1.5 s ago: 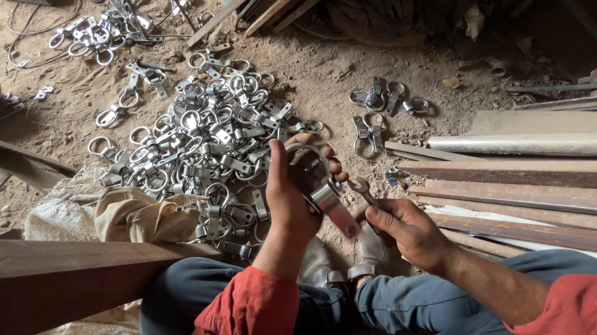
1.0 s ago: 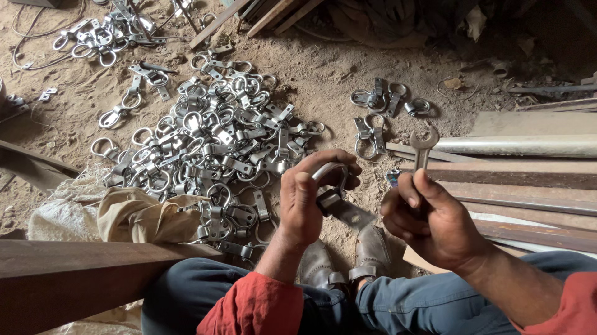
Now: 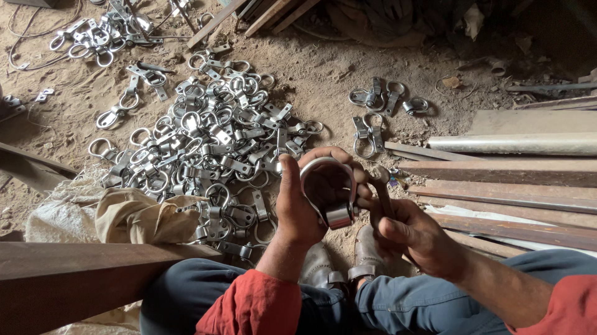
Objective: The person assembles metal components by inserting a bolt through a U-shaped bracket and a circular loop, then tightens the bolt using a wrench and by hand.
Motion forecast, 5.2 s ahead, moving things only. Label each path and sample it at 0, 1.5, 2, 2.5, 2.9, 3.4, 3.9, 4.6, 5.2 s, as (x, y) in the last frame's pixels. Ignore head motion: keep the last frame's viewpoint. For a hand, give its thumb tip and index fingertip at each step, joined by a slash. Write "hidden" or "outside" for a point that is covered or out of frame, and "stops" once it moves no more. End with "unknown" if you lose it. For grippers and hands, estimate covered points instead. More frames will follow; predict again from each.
open-ended steel wrench: (383, 198) (380, 190) (379, 207) (372, 184) (367, 180) (372, 184) stops
steel loop with bolted bracket: (331, 195) (357, 210) (342, 223) (351, 208) (349, 215) (345, 211) (342, 207) (349, 210) (346, 209)
left hand: (280, 156)/(345, 160) (336, 213)/(379, 195) (325, 200)/(375, 203) (334, 216)/(375, 191) (338, 219)/(377, 194) (328, 203)/(375, 193) (316, 200)/(369, 189) (345, 222)/(380, 199) (319, 208)/(376, 192)
right hand: (387, 220)/(373, 231) (386, 200)/(371, 230) (384, 200)/(375, 236) (380, 197)/(373, 226) (378, 195)/(363, 214) (382, 197)/(366, 225) (384, 199)/(377, 233) (384, 199)/(372, 225) (384, 203)/(389, 233)

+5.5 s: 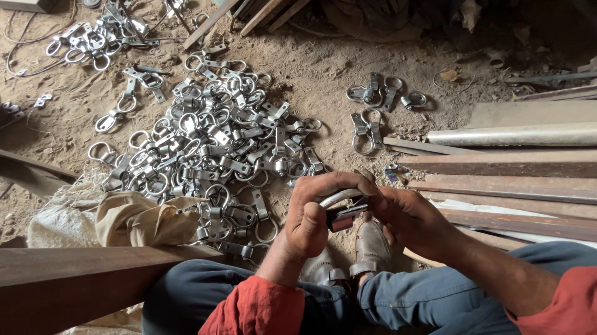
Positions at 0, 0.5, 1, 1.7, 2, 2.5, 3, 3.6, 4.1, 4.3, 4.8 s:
steel loop with bolted bracket: (343, 208) (343, 210) (346, 210) (341, 209) (342, 215) (342, 211) (341, 213) (340, 210) (344, 222) (342, 229) (342, 211)
left hand: (313, 210)/(372, 192) (327, 214)/(373, 192) (313, 211)/(369, 191) (309, 204)/(370, 197) (314, 211)/(370, 191) (308, 210)/(369, 191) (310, 210)/(370, 196) (305, 209)/(367, 193) (325, 223)/(373, 196) (311, 214)/(372, 198) (317, 216)/(372, 196)
right hand: (380, 201)/(370, 219) (380, 202)/(363, 212) (382, 203)/(385, 235) (380, 206)/(387, 235) (377, 202)/(373, 223) (377, 205)/(385, 236) (382, 206)/(379, 231) (379, 203)/(370, 221) (380, 207)/(373, 227) (380, 206)/(386, 237) (380, 206)/(374, 227)

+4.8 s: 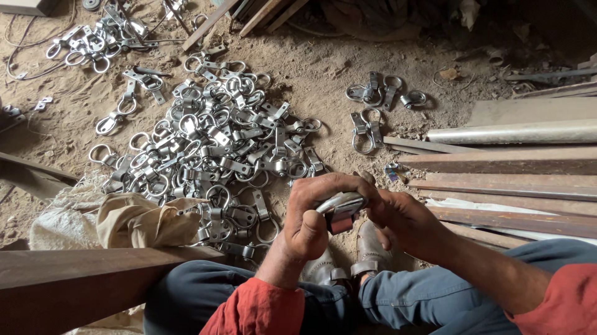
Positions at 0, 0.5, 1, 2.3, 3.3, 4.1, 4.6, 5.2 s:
open-ended steel wrench: (370, 181) (370, 183) (371, 182) (348, 205) hidden (341, 206) (486, 225) (424, 164)
steel loop with bolted bracket: (340, 210) (342, 219) (340, 213) (293, 171) (295, 185) (280, 185) (284, 185) (284, 182)
left hand: (314, 216)/(370, 194) (331, 227)/(371, 196) (321, 222)/(369, 196) (244, 154)/(286, 135) (254, 154)/(286, 144) (211, 173)/(275, 147) (217, 169)/(279, 147) (223, 163)/(280, 146)
right hand: (379, 205)/(374, 226) (382, 205)/(374, 226) (379, 203)/(375, 225) (371, 212)/(367, 213) (388, 223)/(379, 216) (381, 227)/(381, 233) (416, 234)/(391, 227) (401, 190)/(387, 184)

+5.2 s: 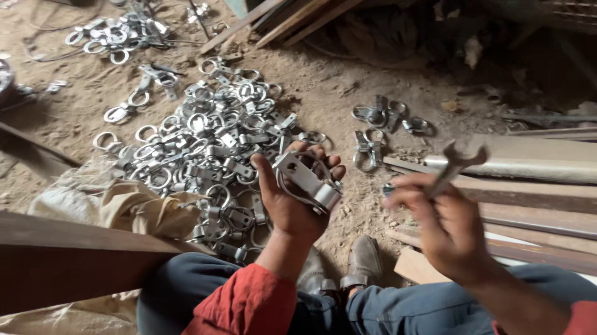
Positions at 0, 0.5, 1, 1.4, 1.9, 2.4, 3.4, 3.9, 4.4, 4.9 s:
open-ended steel wrench: (442, 181) (430, 179) (389, 186) (396, 184) (391, 191) (499, 146) (586, 138) (559, 135) (525, 129) (484, 160)
steel loop with bolted bracket: (309, 181) (328, 188) (326, 189) (334, 196) (353, 210) (344, 197) (371, 157) stops
steel loop with bolted bracket: hidden hidden hidden hidden (326, 171) (326, 171) (326, 171) (326, 171) (326, 176) (337, 148)
left hand: (252, 157)/(307, 148) (299, 174)/(347, 162) (267, 152)/(326, 148) (283, 155)/(353, 163) (322, 191)/(381, 189) (367, 181)/(370, 171) (369, 223)/(361, 215) (327, 208)/(319, 193) (321, 203)/(319, 196) (343, 140)/(336, 141)
right hand: (418, 203)/(404, 196) (415, 194)/(397, 195) (391, 208)/(371, 208) (399, 198)/(384, 214) (403, 196)/(386, 222) (501, 156)/(474, 174) outside/(548, 173) (567, 150)/(521, 166) (534, 141)/(499, 157) (508, 151)/(460, 153)

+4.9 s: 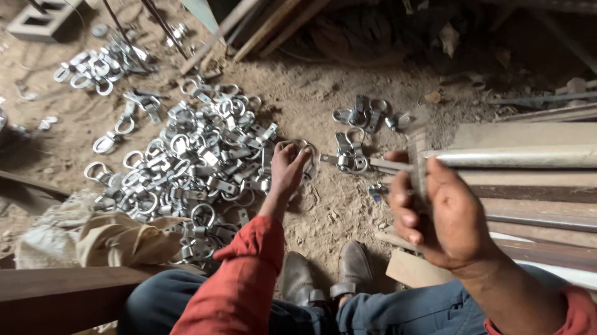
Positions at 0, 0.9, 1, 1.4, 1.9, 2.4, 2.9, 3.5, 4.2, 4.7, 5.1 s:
open-ended steel wrench: (419, 172) (346, 203) (340, 206) (315, 216) (361, 196) (315, 233) stops
steel loop with bolted bracket: (300, 160) (246, 207) (246, 206) (248, 210) (246, 217) (239, 220) (232, 223) (232, 227) (253, 226) (261, 226) (254, 230)
left hand: (309, 150)/(304, 151) (191, 174)/(255, 148) (195, 172)/(256, 147) (200, 168)/(262, 148) (200, 170)/(257, 154) (192, 172)/(247, 156) (179, 182)/(241, 162) (185, 201)/(256, 172) (214, 187)/(277, 164) (225, 178)/(267, 165) (213, 186)/(259, 176)
right hand: (440, 162)/(397, 166) (396, 234)/(373, 225) (355, 235)/(345, 234) (343, 240)/(341, 235) (344, 220)/(331, 197) (321, 249)/(320, 231) (324, 249)/(322, 237) (324, 249)/(317, 237) (315, 260)/(312, 254) (316, 251)/(317, 266) (318, 251)/(318, 266)

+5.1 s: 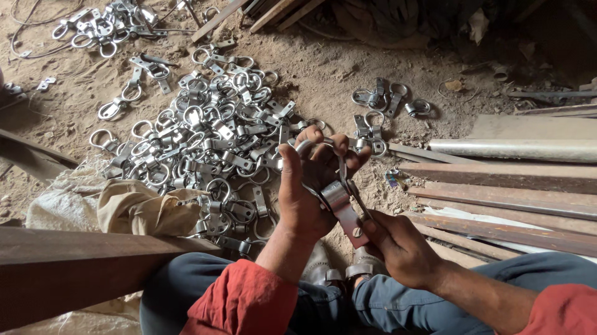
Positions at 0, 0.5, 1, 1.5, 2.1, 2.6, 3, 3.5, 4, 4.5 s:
open-ended steel wrench: (362, 207) (363, 206) (373, 210) (379, 190) (475, 241) (440, 202) (402, 177) (395, 172) (400, 170) (366, 200)
steel loop with bolted bracket: (332, 191) (332, 190) (339, 199) (322, 181) (323, 182) (327, 184) (327, 191) (343, 195) (340, 199) (316, 191)
left hand: (277, 151)/(321, 143) (287, 148)/(333, 133) (292, 141)/(337, 137) (272, 133)/(320, 124) (268, 140)/(317, 128) (266, 140)/(319, 126) (270, 144)/(326, 133) (335, 174)/(360, 148) (329, 163)/(363, 154) (255, 149)/(313, 141)
right hand: (363, 223)/(360, 239) (365, 222)/(367, 236) (373, 222)/(379, 219) (376, 198)/(374, 189) (433, 215)/(417, 205) (394, 217)/(389, 212) (394, 198)/(382, 214) (399, 194)/(378, 213) (400, 192)/(371, 203) (382, 213)/(370, 197)

